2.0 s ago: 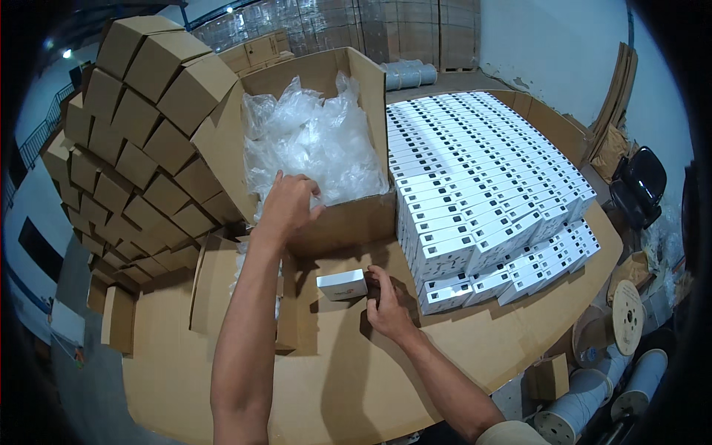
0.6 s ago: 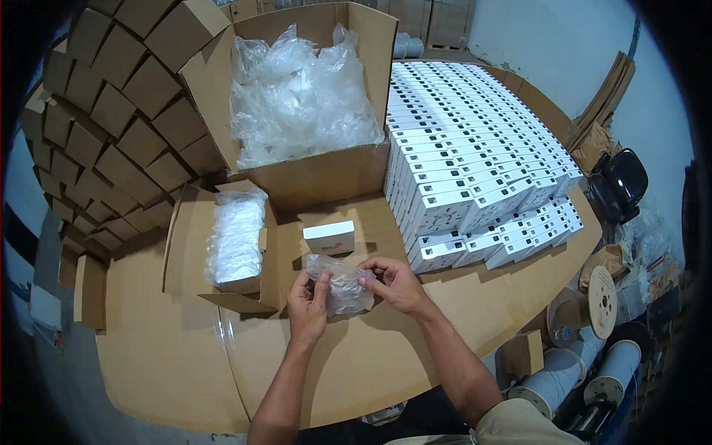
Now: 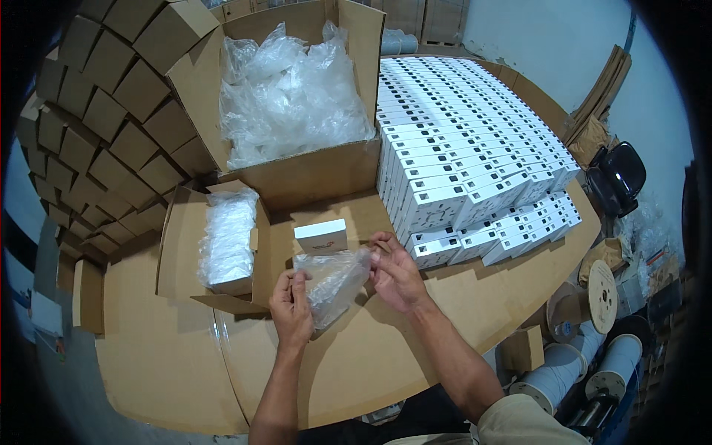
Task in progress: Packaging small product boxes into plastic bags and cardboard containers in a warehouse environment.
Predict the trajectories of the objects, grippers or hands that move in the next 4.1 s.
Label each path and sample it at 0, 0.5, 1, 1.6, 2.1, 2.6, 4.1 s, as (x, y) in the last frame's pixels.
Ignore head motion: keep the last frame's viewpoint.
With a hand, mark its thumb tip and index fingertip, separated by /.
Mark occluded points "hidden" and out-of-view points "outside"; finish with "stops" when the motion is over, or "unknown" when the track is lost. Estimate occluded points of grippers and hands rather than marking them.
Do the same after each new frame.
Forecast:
clear plastic bag: (332, 285) (328, 274) (336, 268) (331, 270) (332, 282) (332, 297) (327, 278)
left hand: (303, 271)/(311, 279) (290, 273)/(298, 276) (337, 296)/(325, 276) (312, 283)/(310, 278) (304, 275)/(310, 280) (295, 270)/(303, 272) (296, 271)/(301, 279)
right hand: (371, 258)/(371, 247) (355, 257)/(346, 260) (364, 252)/(358, 259) (355, 259)/(359, 265) (372, 245)/(361, 247) (351, 261)/(351, 266) (338, 276)/(346, 266)

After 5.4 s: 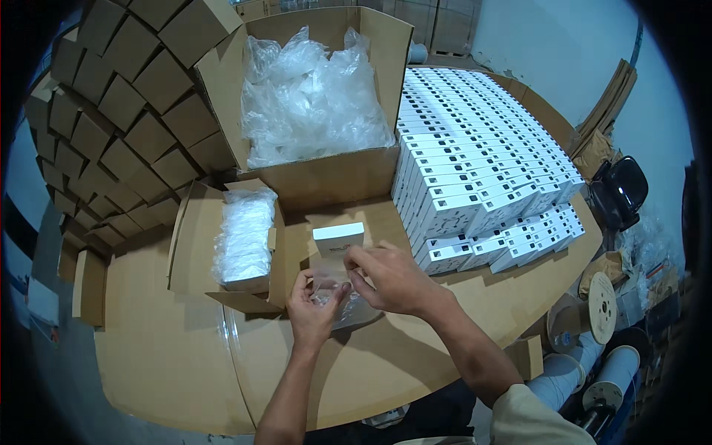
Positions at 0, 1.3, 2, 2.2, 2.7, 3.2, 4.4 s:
small white product box: (338, 239) (341, 234) (344, 222) (353, 211) (347, 224) (348, 242) (336, 267)
clear plastic bag: (343, 297) (341, 293) (340, 277) (339, 278) (337, 280) (343, 285) (338, 287)
left hand: (345, 285)/(326, 274) (344, 301)/(320, 282) (340, 276)/(321, 264) (340, 275)/(321, 265) (325, 267)/(315, 269) (308, 264)/(314, 268) (300, 259)/(314, 257)
right hand: (354, 276)/(355, 268) (355, 244)/(357, 220) (369, 229)/(379, 220) (376, 225)/(385, 220) (374, 227)/(382, 225) (373, 234)/(383, 228) (350, 249)/(354, 241)

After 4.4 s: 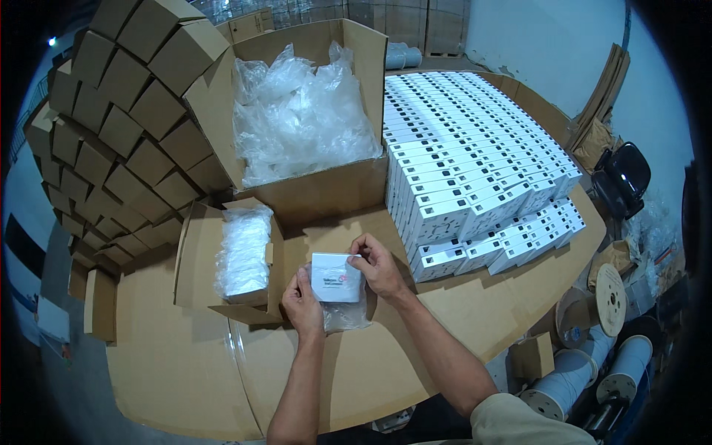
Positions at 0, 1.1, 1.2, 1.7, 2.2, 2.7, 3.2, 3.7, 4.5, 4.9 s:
small white product box: (336, 277) (334, 261) (337, 268) (338, 262) (338, 269) (340, 267) (338, 266) (341, 263) (339, 266) (268, 263)
clear plastic bag: (338, 296) (336, 274) (335, 265) (336, 257) (335, 267) (336, 263) (334, 262) (337, 259) (335, 267) (262, 261)
left hand: (301, 270)/(314, 268) (294, 255)/(305, 246) (291, 254)/(304, 245) (290, 248)/(307, 237) (332, 264)/(329, 256) (322, 251)/(317, 259) (320, 249)/(311, 250) (344, 266)/(344, 253) (347, 284)/(312, 253) (349, 369)/(329, 341)
right hand: (347, 259)/(351, 251) (366, 244)/(363, 244) (366, 246)/(363, 245) (351, 265)/(353, 239) (352, 262)/(348, 256) (355, 247)/(361, 249) (357, 268)/(345, 253) (355, 263)/(350, 249) (361, 266)/(354, 251) (296, 275)/(296, 258)

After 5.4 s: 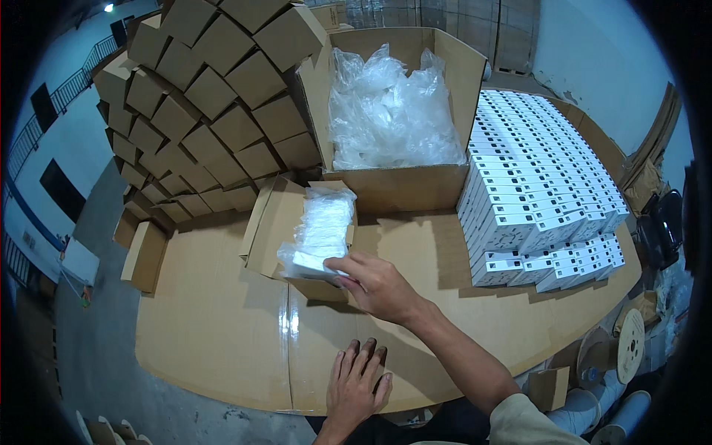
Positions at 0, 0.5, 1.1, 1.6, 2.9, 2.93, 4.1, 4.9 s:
small white product box: hidden hidden (508, 234) (508, 234) (505, 236) (504, 236) (414, 225) (410, 233)
left hand: (388, 375)/(381, 350) (389, 375)/(383, 349) (390, 366)/(383, 337) (410, 289)/(407, 261) (410, 286)/(406, 259) (409, 286)/(406, 259) (400, 239)/(396, 218) (391, 249)/(384, 232)
right hand: (341, 279)/(331, 262) (336, 294)/(320, 276) (349, 307)/(336, 276) (462, 308)/(464, 280) (507, 244)/(508, 232) (506, 245)/(507, 232) (426, 243)/(434, 231) (427, 247)/(432, 228)

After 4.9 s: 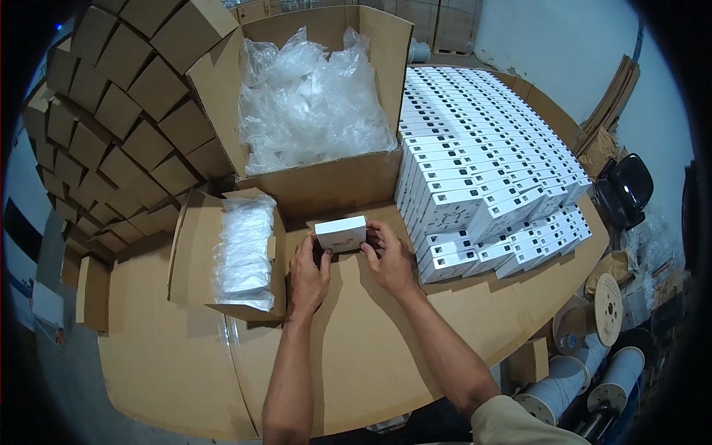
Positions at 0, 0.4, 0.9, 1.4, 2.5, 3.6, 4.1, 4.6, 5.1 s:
clear plastic bag: hidden hidden (343, 62) (337, 36) (351, 284) (356, 283) (346, 277) (344, 264) (349, 285)
left hand: (326, 252)/(316, 235) (330, 245)/(320, 216) (342, 85)/(328, 78) (319, 47)/(310, 50) (316, 266)/(315, 267) (311, 264)/(320, 268) (316, 267)/(329, 265) (323, 267)/(327, 263) (345, 282)/(335, 274)
right hand: (365, 244)/(368, 224) (381, 251)/(380, 224) (376, 250)/(376, 227) (372, 252)/(372, 230) (371, 265)/(371, 276) (379, 257)/(374, 266) (377, 271)/(363, 245) (368, 266)/(365, 268) (379, 251)/(379, 244)

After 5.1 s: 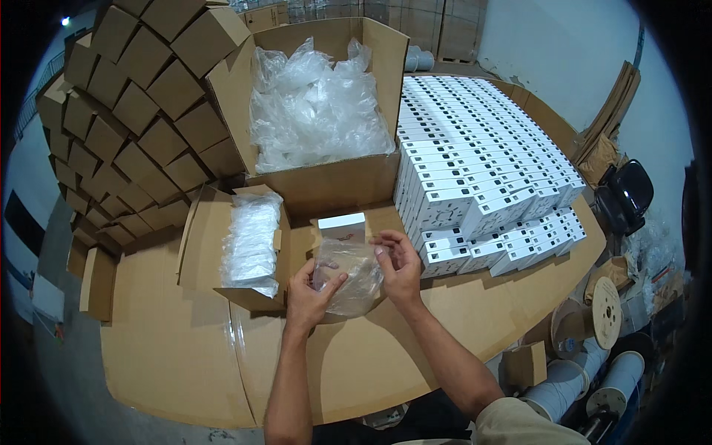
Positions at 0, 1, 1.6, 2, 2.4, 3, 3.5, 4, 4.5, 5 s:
small white product box: (342, 229) (342, 229) (342, 229) (342, 229) (342, 229) (342, 229) (342, 229) (346, 222) (347, 208) (344, 234)
clear plastic bag: (348, 278) (349, 283) (344, 278) (349, 278) (350, 283) (339, 273) (330, 270) (337, 272) stops
right hand: (377, 247)/(377, 241) (368, 257)/(371, 243) (366, 262)/(367, 255) (369, 262)/(368, 254) (354, 261)/(354, 254) (344, 275)/(335, 252) (383, 221)/(372, 206) (361, 230)/(367, 211) (369, 222)/(379, 214) (368, 229)/(375, 222)

